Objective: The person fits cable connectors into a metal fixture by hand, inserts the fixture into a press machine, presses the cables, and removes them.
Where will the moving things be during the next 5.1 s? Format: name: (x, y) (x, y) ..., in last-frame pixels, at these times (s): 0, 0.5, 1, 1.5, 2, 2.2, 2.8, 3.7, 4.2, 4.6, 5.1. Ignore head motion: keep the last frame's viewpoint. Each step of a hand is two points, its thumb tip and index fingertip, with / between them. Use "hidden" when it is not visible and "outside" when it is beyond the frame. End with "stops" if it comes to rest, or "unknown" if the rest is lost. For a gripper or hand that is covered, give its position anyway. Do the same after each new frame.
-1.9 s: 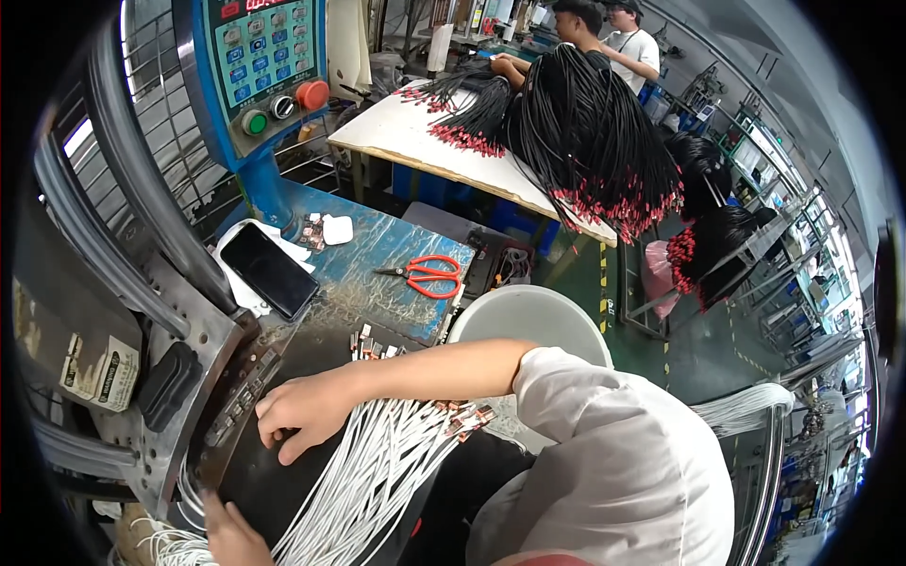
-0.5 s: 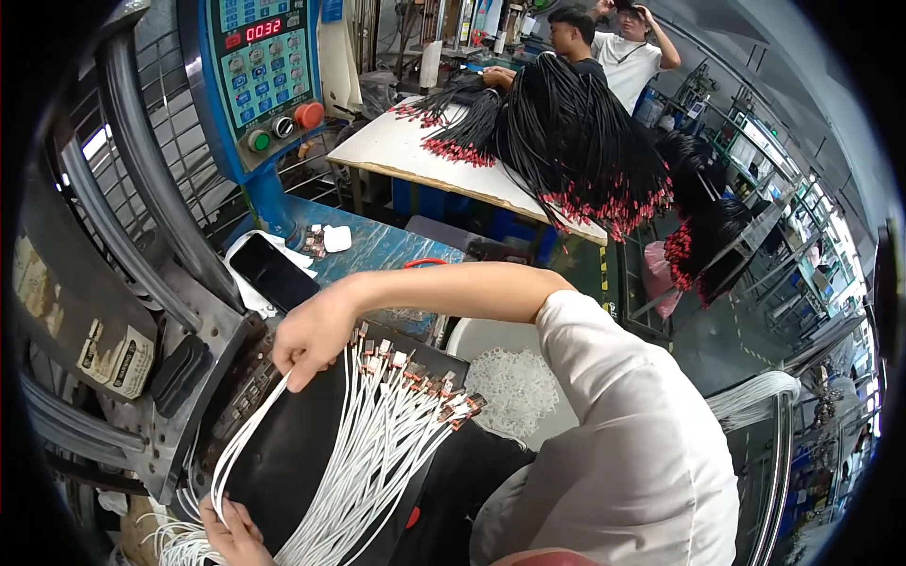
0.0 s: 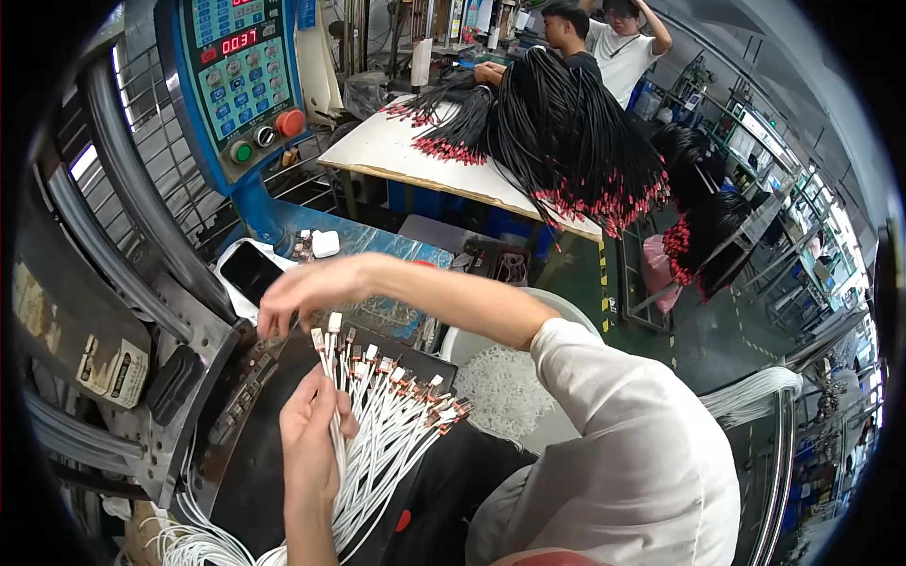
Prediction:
metal fixture bar: (242, 399) (236, 414) (250, 398) (238, 428) (244, 432) (243, 433) (250, 420) (258, 455) (257, 453) (267, 455) (276, 431)
bunch of four white cables: (335, 410) (311, 508) (311, 496) (317, 493) (314, 493) (314, 490) (320, 481) (327, 486) (326, 488) (332, 485) (331, 455)
left hand: (334, 382)/(346, 379) (274, 464)/(280, 457) (277, 458)/(279, 458) (287, 450)/(287, 451) (275, 461)/(278, 461) (273, 456)/(280, 458) (280, 466)/(283, 461) (284, 464)/(278, 458) (278, 466)/(276, 460) (279, 465)/(286, 466) (247, 439)/(235, 430)
right hand: (264, 307)/(262, 329) (266, 415)/(251, 382) (270, 400)/(279, 390) (254, 428)/(268, 432) (259, 428)/(270, 434) (261, 427)/(269, 433) (278, 436)/(270, 422) (290, 462)/(275, 451) (290, 460)/(273, 447) (297, 460)/(278, 444) (256, 375)/(232, 361)

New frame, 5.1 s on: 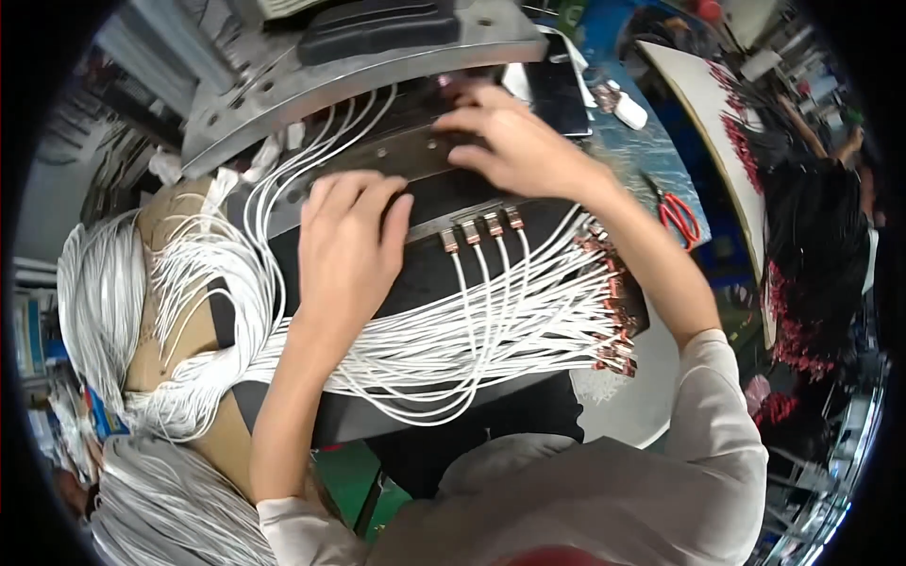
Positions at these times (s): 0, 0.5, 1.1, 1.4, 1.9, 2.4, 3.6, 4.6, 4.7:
metal fixture bar: (460, 219) (460, 219) (460, 219) (460, 219) (440, 217) (378, 93) hidden hidden hidden
metal fixture bar: hidden hidden (421, 166) (497, 155) stops
bunch of four white cables: (294, 167) (250, 220) (292, 265) hidden hidden hidden hidden hidden hidden
bunch of four white cables: (495, 304) (495, 304) (495, 304) (495, 304) (498, 298) (388, 175) (470, 182) stops
left hand: (399, 204)/(394, 185) (342, 141)/(338, 131) (283, 324)/(266, 315) (257, 281)/(232, 263) (503, 313)/(486, 262) (426, 174)/(409, 186) (279, 300)/(270, 288) (332, 418)/(341, 410) (332, 421)/(341, 413)
right hand: (459, 151)/(444, 118) (405, 69)/(405, 54) (449, 162)/(463, 152) (404, 182)/(403, 174) (499, 217)/(486, 189) (405, 79)/(397, 67) (455, 359)/(420, 319) (523, 362)/(505, 353) (521, 363)/(502, 356)

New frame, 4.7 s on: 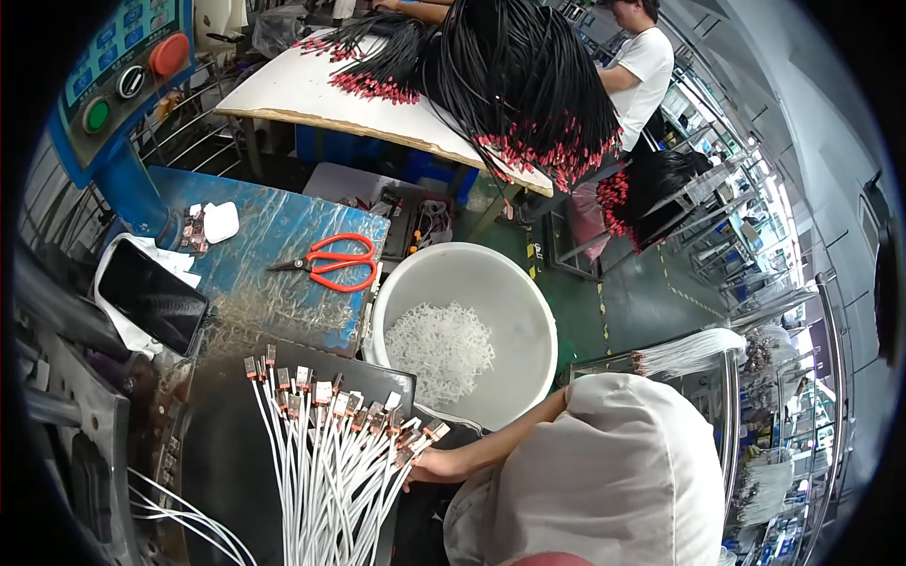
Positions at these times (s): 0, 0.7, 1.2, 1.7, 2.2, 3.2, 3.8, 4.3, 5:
metal fixture bar: (173, 450) (173, 450) (173, 450) (173, 450) (173, 450) (173, 450) (173, 450) (162, 487) (175, 510)
bunch of four white cables: hidden hidden hidden hidden (244, 539) (204, 481) (265, 489) (249, 557) (282, 544)
left hand: outside outside/(210, 563) outside outside outside outside (265, 470)/(264, 457) (230, 547)/(227, 533) (249, 518)/(246, 518)
right hand: (396, 459)/(380, 469) (235, 528)/(226, 517) (239, 526)/(232, 518) (277, 551)/(258, 523) (289, 519)/(270, 501) (240, 445)/(234, 435) (235, 525)/(228, 500) (201, 471)/(178, 438) (203, 502)/(210, 496)

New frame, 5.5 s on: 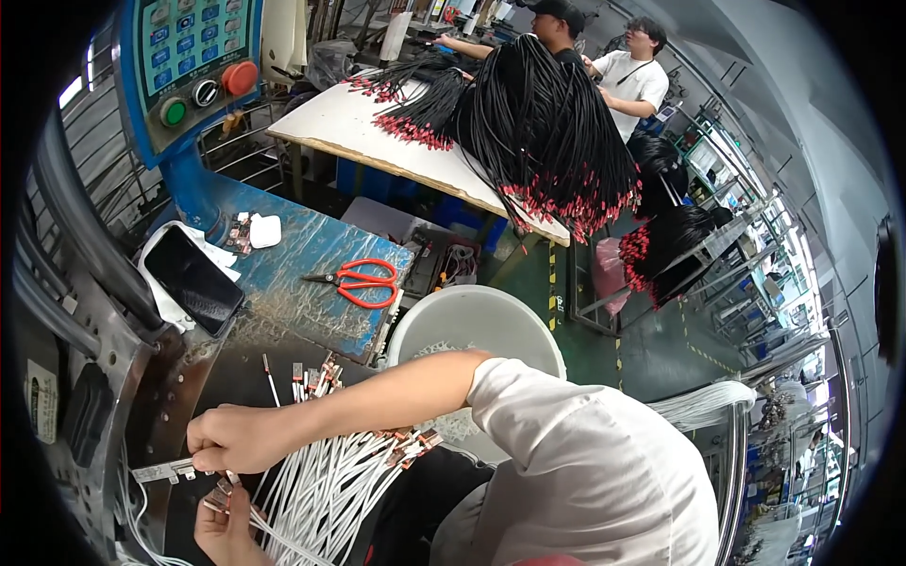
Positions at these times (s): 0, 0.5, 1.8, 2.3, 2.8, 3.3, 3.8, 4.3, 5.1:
metal fixture bar: (173, 468) (176, 466) (192, 460) (196, 487) (206, 475) (206, 484) (206, 484) (206, 484) (149, 419)
bunch of four white cables: (137, 516) (137, 516) (137, 516) (137, 516) (137, 516) (132, 529) (143, 551) hidden hidden
bunch of four white cables: (269, 532) (265, 532) (269, 491) (272, 506) (263, 481) (272, 484) (272, 484) (272, 484) (209, 455)
right hand: (202, 464)/(208, 462) (203, 460)/(215, 464) (223, 464)/(203, 435) (233, 487)/(218, 464) (235, 465)/(214, 446) (117, 366)/(105, 352) (128, 390)/(120, 374) (187, 455)/(172, 438) (172, 386)/(164, 386)

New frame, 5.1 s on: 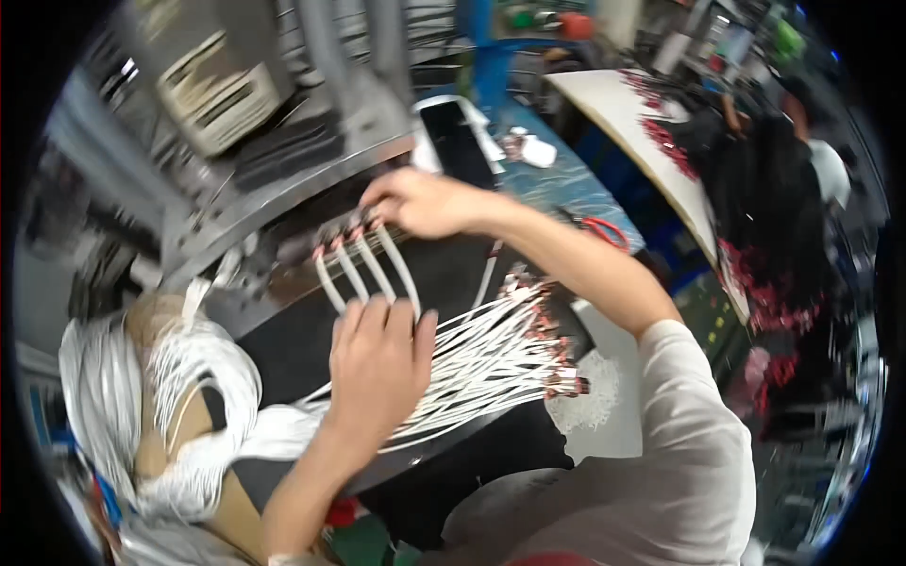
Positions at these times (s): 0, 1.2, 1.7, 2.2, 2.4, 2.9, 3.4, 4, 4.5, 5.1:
bunch of four white cables: (371, 290) (297, 292) (243, 301) stops
left hand: (427, 321)/(406, 318) (316, 340)/(291, 322) (372, 467)/(362, 461) (355, 493)/(345, 487) (347, 497)/(350, 488) (370, 363)/(365, 352) (250, 357)/(253, 327) (301, 351)/(289, 334) (314, 358)/(299, 336) (287, 349)/(279, 331)
right hand: (374, 219)/(362, 217) (462, 340)/(416, 328) (539, 378)/(539, 354) (528, 382)/(496, 382) (517, 387)/(494, 386) (395, 300)/(405, 281) (384, 282)/(392, 264) (350, 313)/(375, 295) (355, 341)/(366, 316) (337, 325)/(370, 313)

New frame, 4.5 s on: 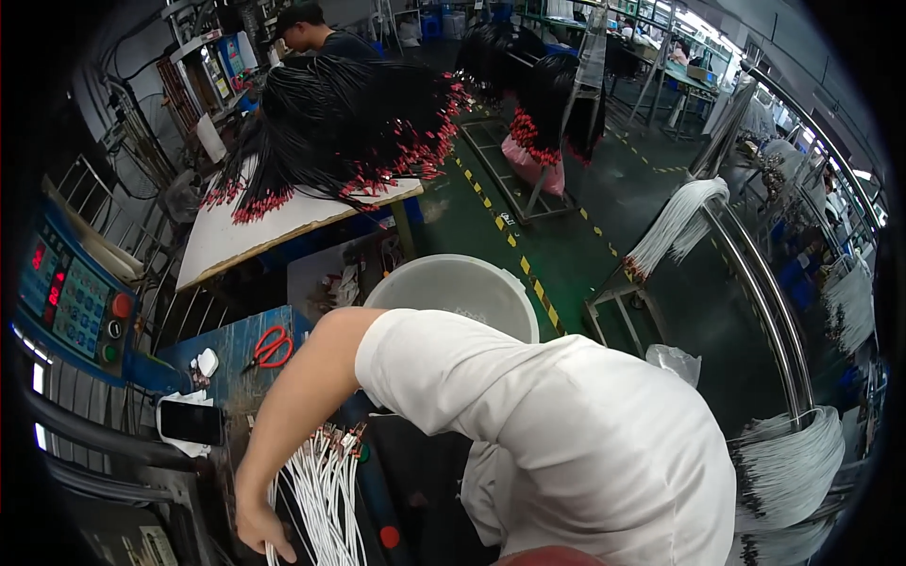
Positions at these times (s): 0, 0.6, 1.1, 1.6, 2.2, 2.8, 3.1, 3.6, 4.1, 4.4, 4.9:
metal fixture bar: hidden hidden hidden hidden (224, 509) (236, 526) (248, 516) (235, 531) (243, 533) (248, 540) (258, 534)
bunch of four white cables: (272, 552) hidden hidden (264, 536) (253, 497) (313, 564) (318, 556) (312, 541) (312, 542) (311, 539) (310, 534)
left hand: outside outside outside (257, 564)/(250, 563) (273, 536)/(280, 520) (274, 546)/(279, 536) (278, 543)/(278, 535) (277, 523)/(277, 522) (277, 532)/(281, 526) (273, 532)/(279, 526) (273, 533)/(293, 529)
right hand: (294, 547)/(284, 530) (278, 553)/(277, 529) (277, 512)/(262, 490) (275, 531)/(265, 507) (224, 458)/(239, 460) (242, 517)/(224, 505) (255, 503)/(239, 494) (242, 517)/(252, 519) (248, 521)/(252, 522) (252, 525)/(255, 524) (272, 525)/(263, 525)

